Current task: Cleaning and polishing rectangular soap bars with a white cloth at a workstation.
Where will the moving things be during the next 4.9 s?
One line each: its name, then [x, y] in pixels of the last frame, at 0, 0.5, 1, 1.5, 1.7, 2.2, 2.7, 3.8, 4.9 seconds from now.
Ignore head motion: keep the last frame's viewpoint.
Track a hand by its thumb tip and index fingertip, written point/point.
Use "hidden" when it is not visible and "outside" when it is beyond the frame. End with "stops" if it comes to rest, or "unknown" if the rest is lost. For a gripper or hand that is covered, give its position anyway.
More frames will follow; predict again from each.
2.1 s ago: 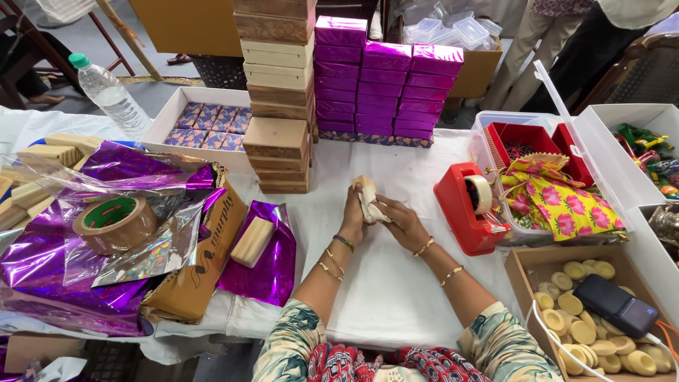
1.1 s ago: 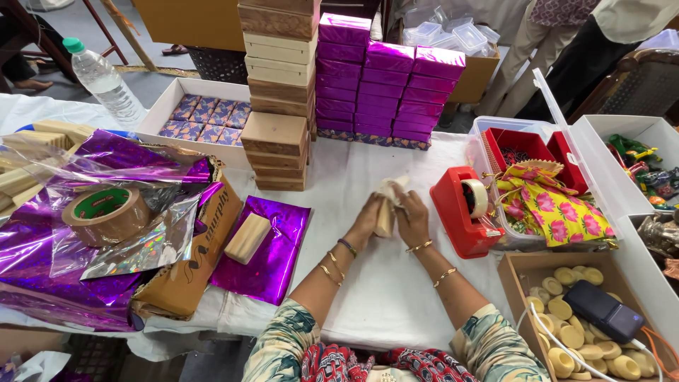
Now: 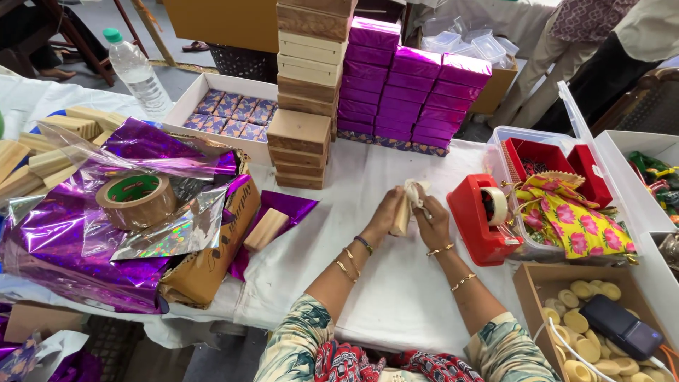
pale beige rectangular bar: [401, 213] [405, 216] [403, 217] [388, 206] [398, 217] [404, 220] [393, 212] [383, 199] [386, 201]
small white cloth: [416, 193] [419, 196] [416, 195] [395, 205] [412, 196] [418, 195] [404, 199] [387, 213] [387, 215]
left hand: [397, 187]/[406, 190] [402, 192]/[407, 193] [396, 194]/[404, 194] [382, 186]/[395, 189] [396, 192]/[403, 191] [404, 198]/[406, 196] [390, 189]/[398, 189] [377, 184]/[390, 186] [380, 187]/[395, 194]
right hand: [412, 210]/[413, 197] [416, 210]/[416, 192] [415, 211]/[414, 190] [400, 222]/[394, 201] [410, 213]/[408, 192] [414, 210]/[414, 192] [404, 216]/[400, 194] [392, 227]/[387, 210] [391, 227]/[386, 210]

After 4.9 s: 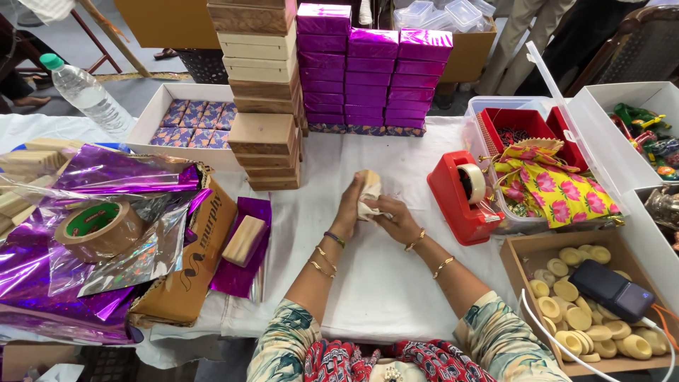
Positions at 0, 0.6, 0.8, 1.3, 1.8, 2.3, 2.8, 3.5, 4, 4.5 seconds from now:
pale beige rectangular bar: [367, 189] [369, 195] [379, 207] [367, 187] [359, 184] [365, 187] [364, 190] [374, 198] [375, 197] [366, 191]
small white cloth: [369, 203] [371, 201] [395, 180] [376, 195] [369, 197] [372, 198] [371, 200] [393, 182] [391, 183] [378, 196]
left hand: [358, 176]/[376, 181] [357, 177]/[376, 184] [388, 199]/[384, 184] [364, 182]/[371, 186] [350, 178]/[357, 169] [357, 177]/[362, 169] [357, 178]/[366, 174] [368, 183]/[372, 177] [368, 183]/[372, 177] [356, 178]/[364, 175]
right hand: [376, 215]/[368, 198] [375, 214]/[366, 197] [391, 192]/[391, 174] [379, 206]/[374, 188] [375, 212]/[369, 195] [376, 210]/[372, 194] [373, 210]/[367, 195] [384, 197]/[382, 180] [385, 198]/[381, 181] [376, 208]/[371, 193]

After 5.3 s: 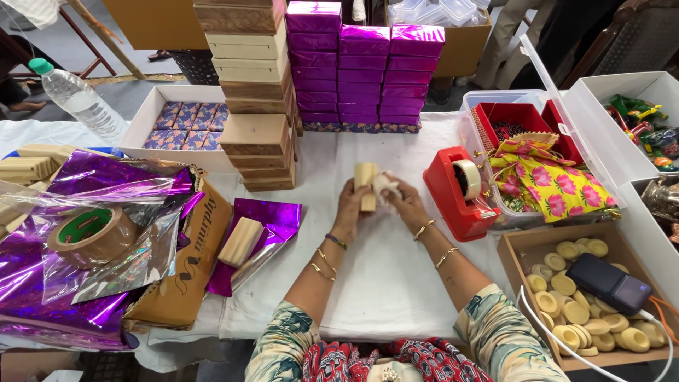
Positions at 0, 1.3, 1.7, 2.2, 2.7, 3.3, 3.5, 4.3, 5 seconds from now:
pale beige rectangular bar: [366, 187] [359, 184] [380, 198] [373, 198] [369, 189] [372, 192] [378, 200] [367, 186] [388, 202]
small white cloth: [384, 187] [363, 204] [397, 179] [386, 181] [373, 198] [376, 191] [389, 182] [368, 200] [408, 178]
left hand: [368, 184]/[367, 181] [343, 174]/[365, 178] [367, 180]/[385, 193] [361, 179]/[378, 189] [353, 179]/[372, 187] [355, 178]/[374, 189] [366, 181]/[382, 191] [350, 178]/[371, 187] [392, 194]/[393, 196]
right hand: [384, 193]/[382, 177] [367, 215]/[359, 199] [390, 187]/[391, 172] [382, 199]/[378, 183] [372, 212]/[367, 198] [375, 206]/[371, 192] [383, 193]/[382, 177] [372, 211]/[366, 196] [402, 184]/[402, 170]

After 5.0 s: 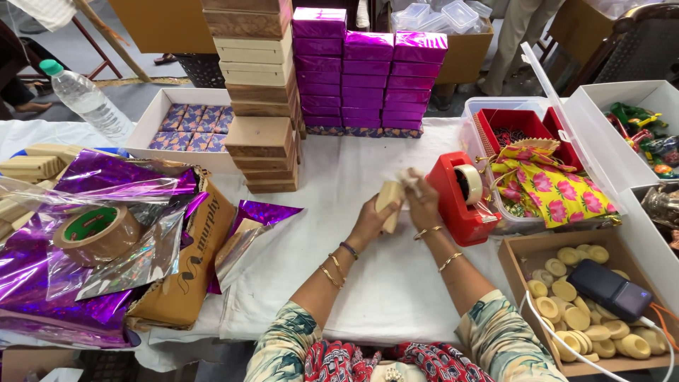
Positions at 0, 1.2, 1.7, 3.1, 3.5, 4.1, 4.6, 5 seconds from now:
pale beige rectangular bar: [388, 205] [386, 205] [387, 207] [384, 204] [372, 200] [384, 204] [383, 204] [371, 198]
small white cloth: [408, 181] [400, 183] [403, 181] [400, 182] [389, 191] [403, 181] [400, 183] [384, 197]
left hand: [393, 197]/[393, 198] [383, 190]/[376, 174] [383, 191]/[381, 173] [373, 188]/[378, 177] [365, 185]/[372, 173] [377, 187]/[384, 175] [377, 188]/[379, 175] [362, 182]/[370, 172]
right hand: [403, 187]/[403, 173] [395, 192]/[395, 178] [398, 191]/[397, 175] [395, 191]/[391, 179] [385, 204]/[382, 189] [399, 189]/[398, 175] [394, 193]/[393, 178] [380, 209]/[378, 196]

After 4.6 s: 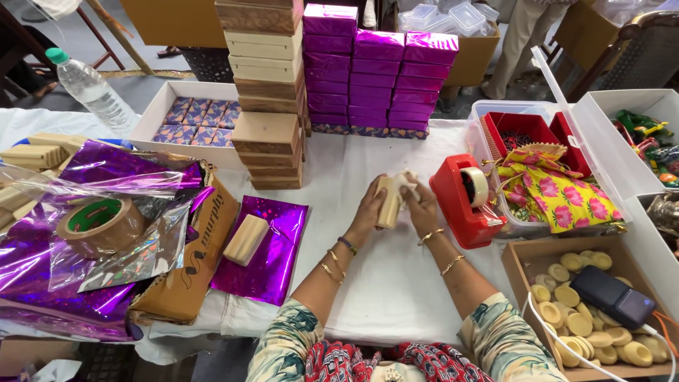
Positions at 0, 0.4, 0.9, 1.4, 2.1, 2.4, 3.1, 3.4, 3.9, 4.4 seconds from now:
pale beige rectangular bar: [387, 203] [376, 197] [376, 199] [377, 196] [373, 186] [357, 180] [378, 202] [367, 189] [373, 200] [375, 202]
small white cloth: [405, 183] [388, 196] [387, 196] [391, 196] [387, 196] [370, 209] [390, 192] [373, 207] [380, 201] [386, 197]
left hand: [382, 187]/[384, 174] [367, 181]/[375, 171] [366, 183]/[376, 174] [368, 183]/[375, 173] [361, 179]/[370, 169] [358, 182]/[358, 172] [374, 186]/[385, 188] [363, 180]/[373, 182] [371, 186]/[379, 188] [373, 189]/[381, 189]
right hand: [399, 192]/[398, 178] [384, 208]/[383, 195] [384, 211]/[380, 195] [383, 208]/[379, 196] [388, 198]/[381, 187] [374, 217]/[368, 203] [385, 207]/[382, 193] [379, 212]/[376, 197] [384, 204]/[383, 189] [389, 202]/[387, 187]

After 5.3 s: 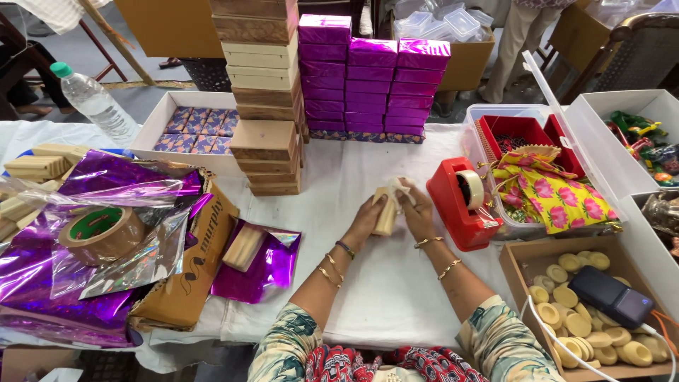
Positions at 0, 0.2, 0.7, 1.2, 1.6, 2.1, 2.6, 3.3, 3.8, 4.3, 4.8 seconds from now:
pale beige rectangular bar: [385, 211] [363, 191] [363, 193] [366, 194] [376, 207] [382, 212] [385, 212] [372, 200] [380, 210] [383, 212] [370, 196]
small white cloth: [399, 191] [368, 211] [367, 214] [369, 213] [384, 197] [398, 194] [400, 193] [378, 202] [393, 196] [397, 197] [381, 212]
left hand: [383, 194]/[390, 196] [359, 182]/[370, 184] [358, 183]/[372, 185] [361, 185]/[374, 187] [374, 193]/[384, 195] [377, 192]/[388, 195] [380, 193]/[388, 200] [361, 185]/[380, 188] [371, 189]/[383, 195] [375, 190]/[387, 200] [352, 181]/[374, 184]
right hand: [397, 195]/[396, 181] [373, 217]/[368, 203] [373, 223]/[367, 206] [377, 219]/[370, 204] [391, 203]/[390, 189] [395, 199]/[394, 186] [393, 197]/[391, 184] [383, 206]/[380, 193] [391, 200]/[388, 188] [395, 199]/[392, 186] [379, 213]/[373, 203]

